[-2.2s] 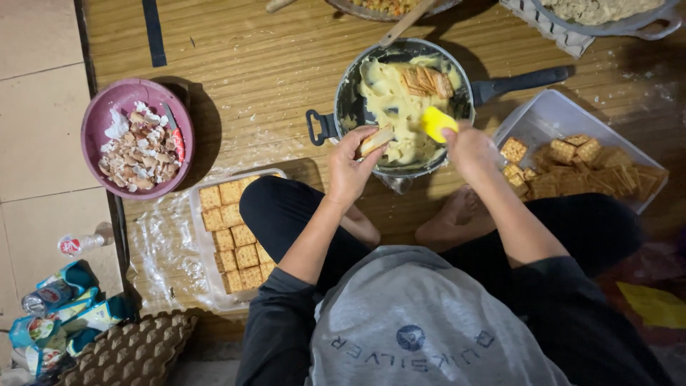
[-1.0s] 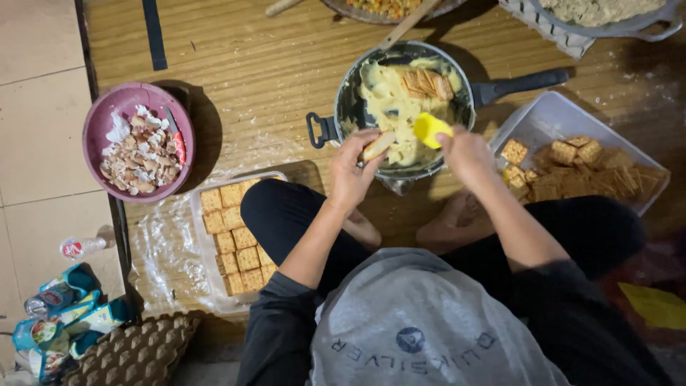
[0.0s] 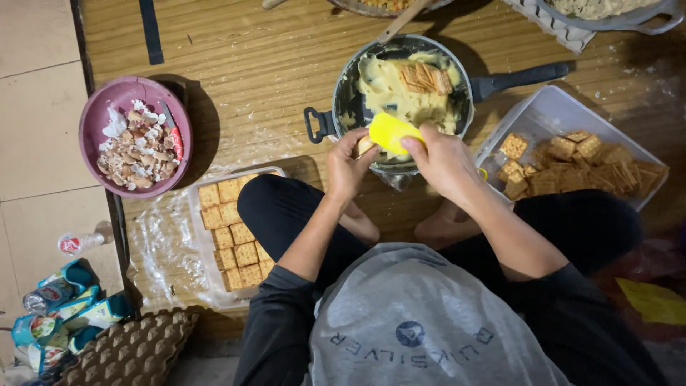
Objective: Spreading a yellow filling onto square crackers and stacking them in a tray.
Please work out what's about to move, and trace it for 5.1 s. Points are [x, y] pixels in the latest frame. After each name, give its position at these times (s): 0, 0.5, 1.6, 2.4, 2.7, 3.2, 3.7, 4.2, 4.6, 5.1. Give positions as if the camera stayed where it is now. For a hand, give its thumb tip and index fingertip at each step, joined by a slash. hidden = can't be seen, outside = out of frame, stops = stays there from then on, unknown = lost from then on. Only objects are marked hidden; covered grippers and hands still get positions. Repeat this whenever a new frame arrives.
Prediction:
yellow spatula: [397, 134] [444, 126] [413, 124] [441, 130] [459, 131] [437, 146] [443, 146] [583, 69] outside outside
filled cracker sandwich: [366, 145] [379, 142] [359, 145] [359, 146] [200, 179] [265, 230] [285, 227] hidden hidden hidden
left hand: [383, 149]/[374, 132] [389, 149]/[379, 132] [370, 151]/[352, 134] [370, 152]/[354, 139] [213, 185]/[205, 184] [262, 235]/[262, 234] [279, 213]/[278, 219] [231, 171]/[223, 175] [520, 152]/[524, 146] [512, 182]/[516, 180]
right hand: [403, 141]/[419, 145] [446, 133]/[460, 142] [420, 132]/[431, 145] [445, 133]/[459, 142] [463, 136]/[476, 144] [442, 147]/[460, 167] [448, 150]/[466, 160] [589, 86]/[582, 111] outside outside

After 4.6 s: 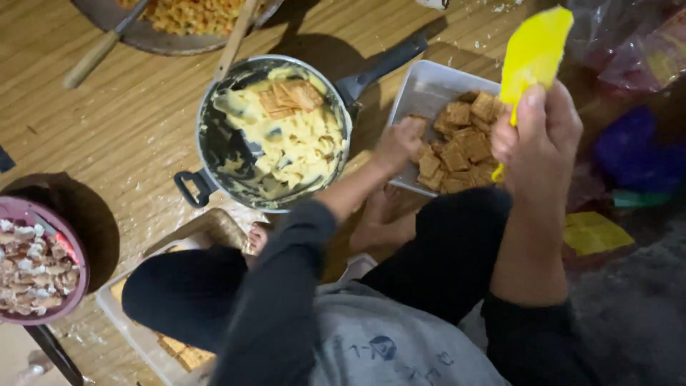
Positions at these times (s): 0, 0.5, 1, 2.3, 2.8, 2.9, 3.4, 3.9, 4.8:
yellow spatula: [533, 62] [555, 64] [547, 67] [309, 176] [256, 186] [254, 181] [248, 224] [265, 221] [265, 172]
square cracker spread with filling: [418, 129] [418, 129] hidden [242, 226] [221, 224] [226, 222] [248, 225] [233, 239] [162, 211]
left hand: [414, 143]/[417, 134] [426, 165]/[430, 160] [426, 133]/[427, 123] [232, 232]/[232, 225] [208, 236]/[212, 230] [210, 235]/[214, 228] [222, 234]/[233, 224] [202, 251]/[208, 241] [135, 230]/[143, 222]
right hand: [530, 86]/[521, 106] [561, 87]/[548, 111] [555, 91]/[540, 114] [315, 177]/[326, 177] [261, 186]/[270, 190] [261, 185]/[266, 181] [278, 228]/[271, 218] [294, 216]/[286, 209] [281, 178]/[287, 174]

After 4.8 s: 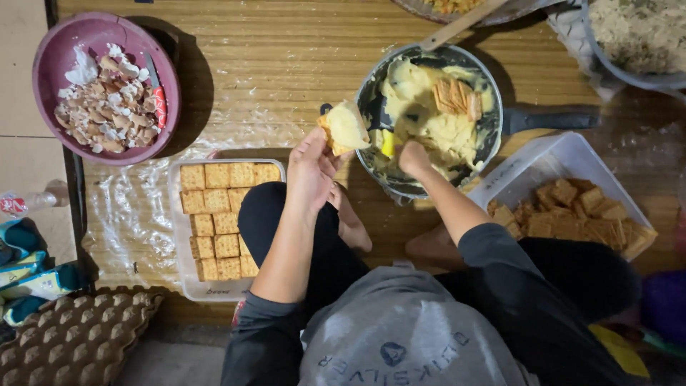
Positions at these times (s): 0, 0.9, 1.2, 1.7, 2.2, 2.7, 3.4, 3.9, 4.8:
yellow spatula: [388, 144] [412, 115] [437, 143] [442, 188] [458, 165] [428, 162] [457, 209] stops
square cracker spread with filling: [342, 130] [346, 134] [388, 158] [404, 187] [389, 134] [405, 129] [423, 161] [406, 137] [418, 166]
clear plastic tub of loose crackers: [563, 204] [563, 204] [563, 204] [563, 204] [563, 204] [563, 204] [576, 213] [584, 217] [584, 217]
left hand: [322, 134]/[332, 131] [324, 138]/[334, 130] [366, 163]/[380, 155] [384, 187]/[402, 176] [370, 147]/[384, 129] [382, 146]/[393, 131] [388, 167]/[390, 168] [366, 142]/[375, 145] [382, 156]/[406, 156]
right hand: [400, 157]/[402, 157] [418, 119]/[416, 129] [454, 166]/[456, 162] [467, 194]/[463, 183] [469, 196]/[478, 174] [446, 179]/[451, 163] [576, 155]/[583, 152] [499, 122]/[512, 116] [558, 189]/[553, 169]

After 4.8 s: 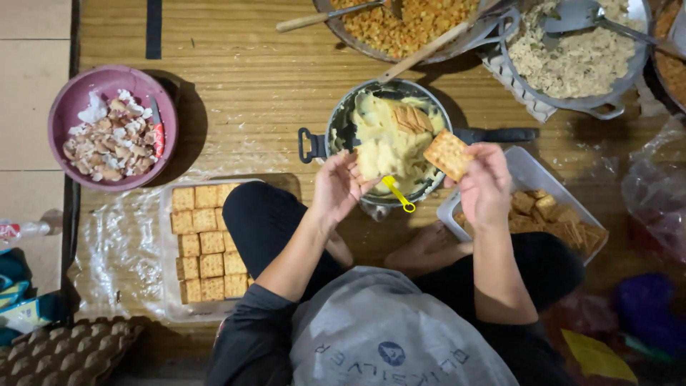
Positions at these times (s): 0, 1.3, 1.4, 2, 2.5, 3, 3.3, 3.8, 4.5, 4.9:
yellow spatula: [394, 189] [394, 189] [394, 189] [394, 189] [394, 189] [389, 181] [380, 175] [409, 167] [402, 168] [381, 176]
square cracker spread with filling: [373, 161] [387, 177] [389, 177] [386, 178] [386, 177] [351, 162] [351, 168] [351, 169] [359, 166] [356, 176]
square cracker: [449, 155] [388, 186] [389, 186] [386, 185] [385, 184] [353, 166] [354, 174] [354, 173] [360, 170] [362, 173]
left hand: [343, 154]/[363, 154] [394, 200]/[382, 170] [395, 199]/[383, 172] [394, 195]/[384, 177] [393, 190]/[381, 176] [367, 165]/[357, 159] [362, 177]/[351, 167] [364, 184]/[351, 161] [366, 178]/[354, 162] [365, 183]/[360, 163]
right hand: [475, 160]/[470, 147] [390, 204]/[400, 173] [390, 201]/[401, 174] [386, 197]/[398, 178] [387, 194]/[398, 173] [395, 190]/[403, 185] [389, 183]/[393, 183] [415, 181]/[417, 183] [414, 190]/[413, 195] [390, 188]/[403, 190]

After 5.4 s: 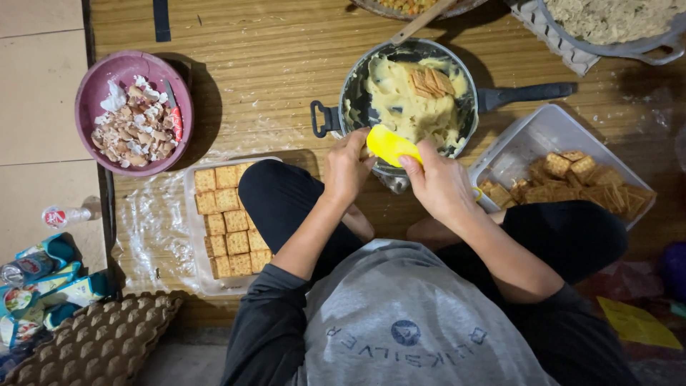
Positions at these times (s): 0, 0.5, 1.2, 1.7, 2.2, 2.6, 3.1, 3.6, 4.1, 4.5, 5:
yellow spatula: [393, 147] [412, 137] [411, 132] [400, 138] [424, 129] [454, 157] [437, 130] [411, 134] [461, 153] [468, 136] [395, 140]
square cracker spread with filling: [368, 149] [376, 149] [374, 138] [370, 144] [380, 140] [367, 144] [379, 144] [375, 149] [349, 130] [362, 131] [366, 146]
square cracker: [375, 147] [378, 152] [375, 141] [371, 146] [381, 142] [366, 145] [380, 147] [376, 151] [347, 131] [360, 135] [366, 141]
left hand: [377, 154]/[372, 134] [382, 156]/[377, 138] [380, 151]/[370, 127] [380, 152]/[370, 134] [386, 150]/[376, 132] [381, 146]/[363, 133] [392, 151]/[381, 134] [389, 152]/[379, 136] [364, 128]/[351, 127] [379, 147]/[356, 120] [388, 151]/[378, 134]
right hand: [404, 161]/[420, 161] [419, 150]/[433, 154] [412, 145]/[424, 149] [406, 150]/[419, 154] [427, 141]/[440, 144] [458, 162]/[467, 173] [441, 142]/[456, 144] [422, 144]/[437, 148] [468, 156]/[474, 163] [473, 146]/[487, 154] [402, 149]/[418, 154]

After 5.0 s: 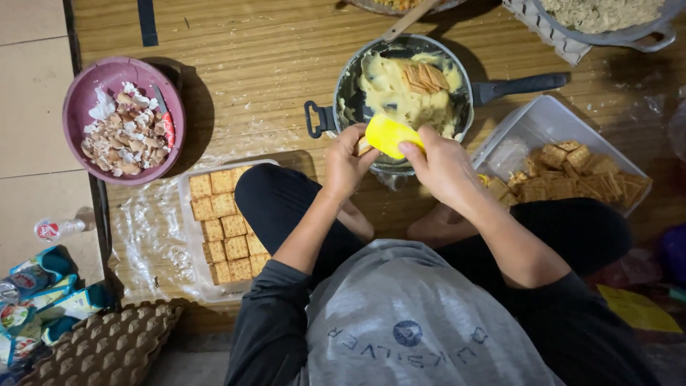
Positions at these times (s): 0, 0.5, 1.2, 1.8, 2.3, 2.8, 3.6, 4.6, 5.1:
yellow spatula: [394, 137] [402, 133] [439, 126] [417, 129] [432, 133] [455, 135] [415, 125] [457, 137] [424, 125]
square cracker spread with filling: [364, 144] [370, 142] [384, 135] [386, 135] [389, 133] [376, 125] [384, 132] [380, 118] [386, 133]
square cracker: [364, 138] [371, 145] [385, 137] [388, 136] [390, 136] [376, 126] [385, 133] [379, 121] [387, 135]
left hand: [387, 148]/[376, 132] [386, 148]/[376, 133] [395, 141]/[384, 126] [395, 146]/[383, 130] [402, 139]/[389, 124] [388, 142]/[376, 118] [395, 135]/[391, 120] [392, 129]/[373, 108] [393, 141]/[389, 125]
right hand: [402, 146]/[419, 151] [407, 145]/[425, 150] [441, 134]/[453, 140] [421, 137]/[433, 142] [437, 139]/[449, 146] [459, 141]/[467, 152] [419, 134]/[434, 143] [463, 144]/[468, 155] [429, 135]/[442, 138]

